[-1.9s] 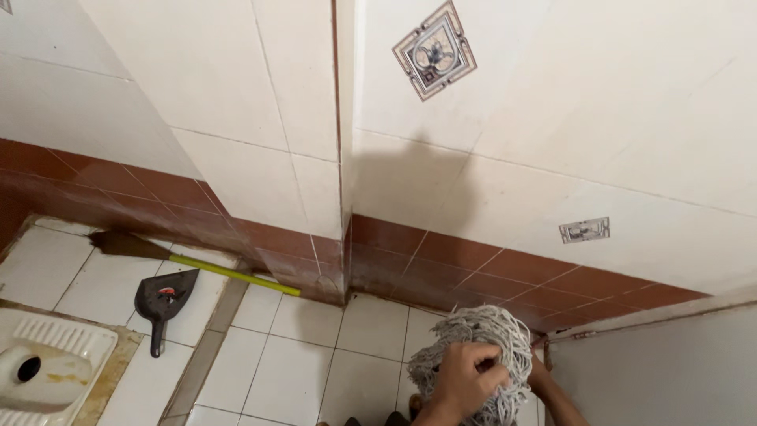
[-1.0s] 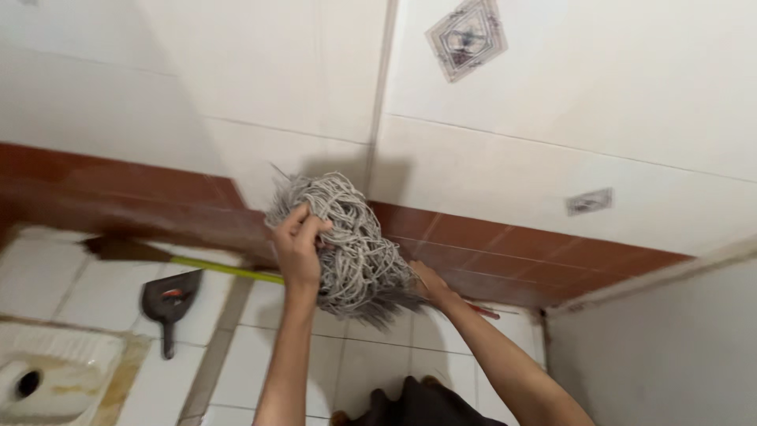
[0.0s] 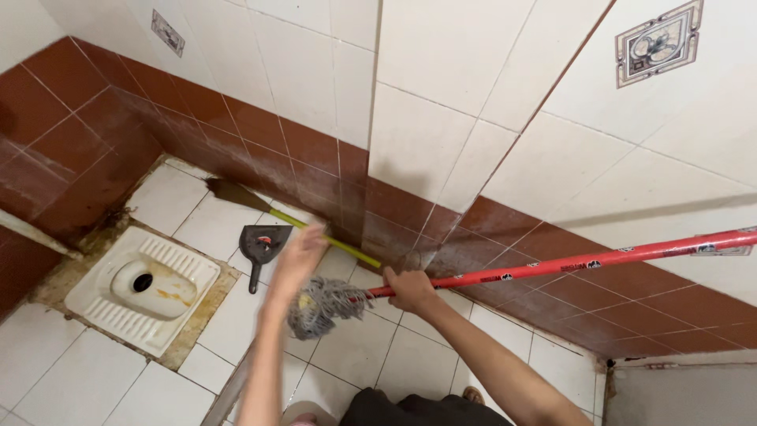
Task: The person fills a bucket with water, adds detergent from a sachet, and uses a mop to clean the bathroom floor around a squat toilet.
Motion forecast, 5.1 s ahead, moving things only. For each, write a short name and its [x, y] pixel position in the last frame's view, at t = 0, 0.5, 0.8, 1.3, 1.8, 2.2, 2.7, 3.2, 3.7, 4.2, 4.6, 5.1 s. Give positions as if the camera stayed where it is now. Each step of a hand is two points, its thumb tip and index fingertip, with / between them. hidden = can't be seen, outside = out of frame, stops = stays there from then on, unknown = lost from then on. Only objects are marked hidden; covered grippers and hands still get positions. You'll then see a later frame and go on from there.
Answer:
red-handled string mop: [473, 278] [475, 293] [464, 276] [426, 210] [292, 181] [274, 175] [231, 197] [37, 224] outside outside outside outside
left hand: [323, 244]/[321, 225] [517, 309]/[511, 272] [483, 287]/[485, 266] [426, 221]/[430, 183] [312, 201]/[288, 180] [292, 205]/[271, 179] [219, 256]/[217, 223] [143, 358]/[124, 345] [200, 407]/[178, 411] outside outside outside
right hand: [391, 302]/[391, 282] [382, 310]/[383, 291] [362, 287]/[362, 274] [332, 254]/[327, 250] [353, 252]/[348, 228] [291, 248]/[288, 241] [232, 262]/[243, 266] [72, 321]/[117, 310] outside outside outside outside

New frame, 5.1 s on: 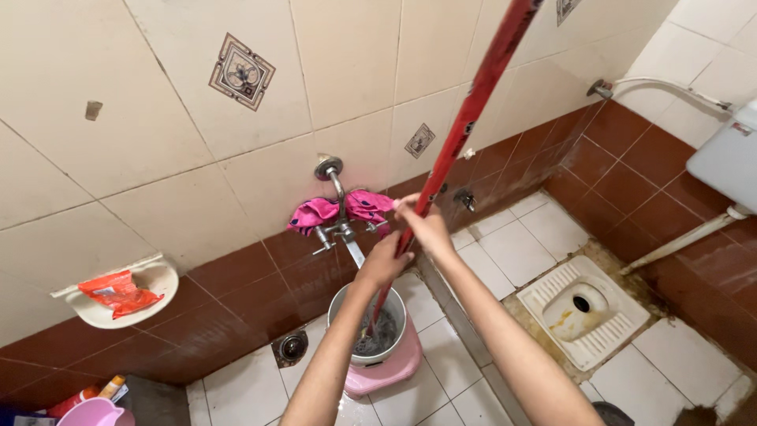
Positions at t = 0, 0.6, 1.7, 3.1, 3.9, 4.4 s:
red-handled string mop: [433, 187] [417, 190] [396, 166] [361, 178] [294, 184] [291, 188]
left hand: [412, 256]/[404, 240] [392, 270]/[388, 265] [396, 224]/[384, 210] [363, 267]/[356, 253] [319, 226]/[307, 214] [321, 260]/[313, 235]
right hand: [399, 202]/[400, 208] [375, 246]/[377, 248] [371, 169]/[373, 170] [339, 208]/[345, 223] [302, 216]/[304, 211] [305, 242]/[302, 222]

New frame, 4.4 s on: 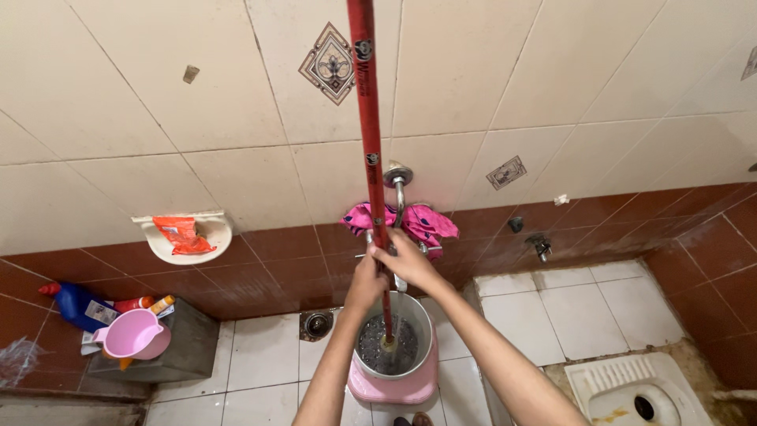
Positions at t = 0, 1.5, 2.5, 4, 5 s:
red-handled string mop: [376, 195] [274, 210] [245, 192] outside outside
left hand: [382, 272]/[381, 246] [325, 258]/[307, 250] [318, 278]/[310, 260] [396, 327]/[398, 297] [388, 324]/[400, 300]
right hand: [373, 250]/[376, 230] [399, 306]/[402, 300] [416, 308]/[418, 298] [425, 263]/[434, 252] [427, 266]/[427, 245]

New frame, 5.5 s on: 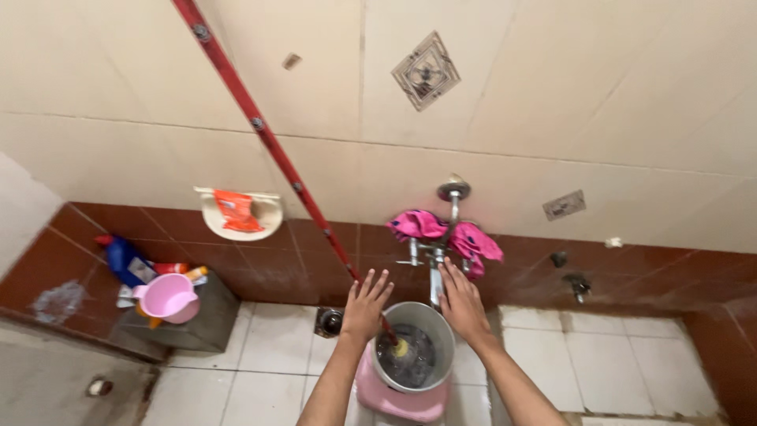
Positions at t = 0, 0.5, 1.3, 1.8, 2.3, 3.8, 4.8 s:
orange detergent sachet: [238, 211] [238, 211] [238, 211] [238, 211] [199, 180] [150, 168] [251, 186]
left hand: [380, 317]/[390, 283] [252, 280]/[237, 242] [88, 253]/[58, 228] [133, 212]/[120, 195] [150, 210]/[143, 195] [135, 183]/[146, 181] [242, 201]/[248, 196]
right hand: [440, 295]/[443, 264] [296, 275]/[293, 240] [193, 199]/[188, 170] [211, 188]/[212, 179] [208, 175]/[214, 175] [230, 178]/[238, 159] [411, 233]/[408, 225]

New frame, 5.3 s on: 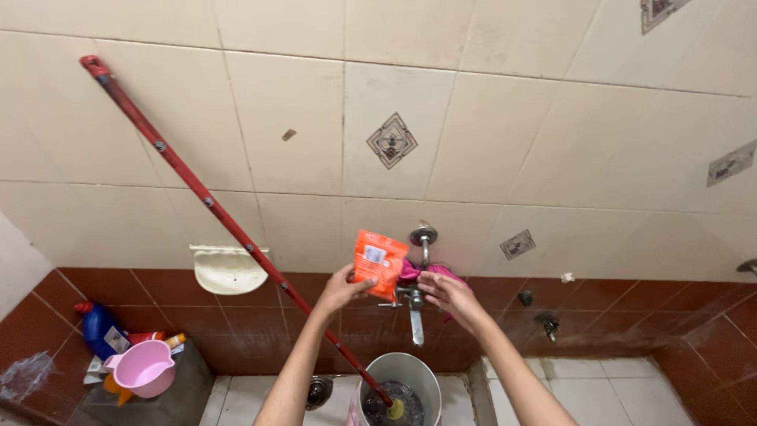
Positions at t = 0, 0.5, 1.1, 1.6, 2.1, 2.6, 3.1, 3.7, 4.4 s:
orange detergent sachet: [378, 264] [443, 287] [451, 286] [455, 285] [417, 280] [412, 283] [414, 285] [456, 301] [418, 286]
left hand: [374, 280]/[370, 267] [418, 298]/[412, 274] [425, 296]/[417, 273] [428, 295]/[420, 278] [396, 291]/[390, 282] [392, 293]/[385, 282] [394, 296]/[386, 284] [431, 310]/[430, 292] [404, 297]/[397, 286]
right hand: [438, 276]/[423, 274] [448, 290]/[437, 288] [440, 301]/[429, 298] [445, 304]/[434, 300] [433, 315]/[421, 311] [444, 299]/[434, 295] [437, 309]/[429, 299] [446, 310]/[434, 311] [442, 322]/[433, 320]

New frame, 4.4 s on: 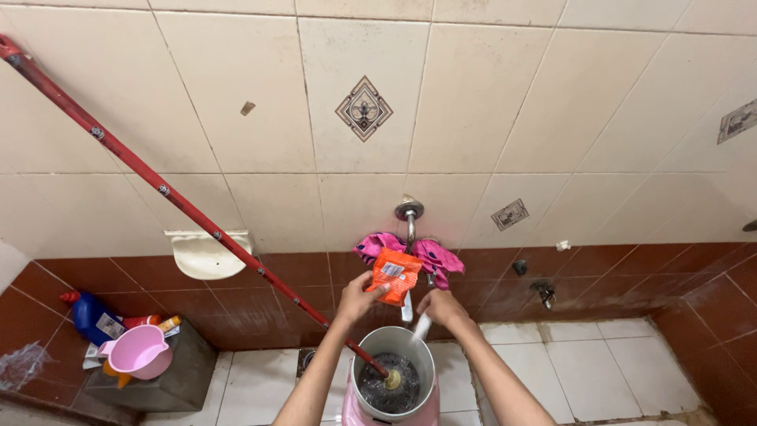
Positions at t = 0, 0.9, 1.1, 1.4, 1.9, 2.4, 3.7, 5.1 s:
red-handled string mop: [192, 213] [192, 213] [192, 213] [192, 213] [192, 213] [192, 213] [192, 213] [339, 236]
orange detergent sachet: [394, 276] [371, 270] [370, 269] [318, 243] [153, 257] [152, 253] [190, 245] [190, 245]
left hand: [387, 285]/[382, 274] [366, 280]/[365, 272] [364, 279]/[363, 270] [305, 248]/[312, 246] [128, 240]/[142, 236] [128, 245]/[129, 244] [148, 208]/[157, 199] [356, 296]/[355, 281]
right hand: [429, 311]/[420, 309] [409, 279]/[409, 270] [389, 279]/[390, 268] [333, 248]/[335, 251] [171, 254]/[172, 255] [165, 250]/[170, 253] [120, 180]/[114, 189] [356, 328]/[360, 324]

